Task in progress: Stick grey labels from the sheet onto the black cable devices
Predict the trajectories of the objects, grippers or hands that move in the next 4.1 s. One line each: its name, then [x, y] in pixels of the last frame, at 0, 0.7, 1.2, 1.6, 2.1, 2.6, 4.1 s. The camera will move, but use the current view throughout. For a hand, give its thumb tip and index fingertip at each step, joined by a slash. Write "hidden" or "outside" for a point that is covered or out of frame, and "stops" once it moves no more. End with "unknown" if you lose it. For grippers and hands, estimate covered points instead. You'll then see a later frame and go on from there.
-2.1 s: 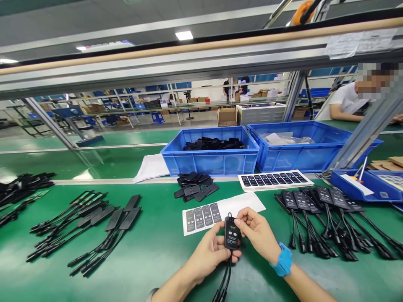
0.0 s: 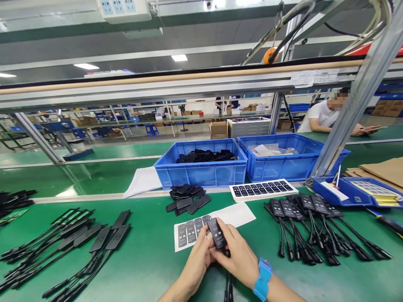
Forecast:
black cable device: [118, 237] [118, 237] [118, 237] [115, 240] [197, 230] [221, 242] [224, 246]
grey label: [207, 221] [207, 221] [212, 210] [226, 216] [223, 225] [221, 241] [223, 245]
left hand: [214, 233]/[216, 223] [190, 247]/[200, 243] [187, 240]/[193, 237] [130, 235]/[127, 231] [203, 227]/[202, 227] [227, 262]/[222, 237] [229, 259]/[227, 240]
right hand: [219, 247]/[217, 216] [231, 221]/[225, 216] [222, 206]/[221, 208] [237, 213]/[237, 215] [233, 219]/[234, 224] [224, 227]/[227, 232] [222, 231]/[226, 234]

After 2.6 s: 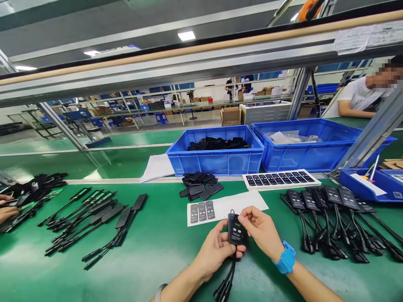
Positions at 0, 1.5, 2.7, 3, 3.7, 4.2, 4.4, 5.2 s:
black cable device: [236, 229] [239, 233] [231, 227] [232, 220] hidden hidden hidden hidden
black cable device: [139, 202] [139, 202] [139, 202] [139, 202] [139, 202] [139, 202] [139, 202] [218, 215]
grey label: [237, 229] [239, 233] [231, 226] [233, 220] hidden hidden hidden hidden
grey label: [210, 210] [210, 210] [210, 210] [210, 210] [210, 210] [214, 205] [240, 198] [239, 219]
left hand: [242, 249]/[236, 224] [245, 246]/[241, 228] [233, 226]/[231, 221] [227, 221]/[228, 210] [249, 268]/[243, 221] [251, 269]/[244, 220] [198, 210]/[196, 196] [225, 220]/[223, 215]
right hand: [239, 215]/[241, 220] [237, 219]/[240, 222] [233, 229]/[226, 210] [233, 230]/[232, 203] [230, 207]/[224, 202] [223, 201]/[223, 205] [248, 198]/[248, 199] [246, 208]/[248, 212]

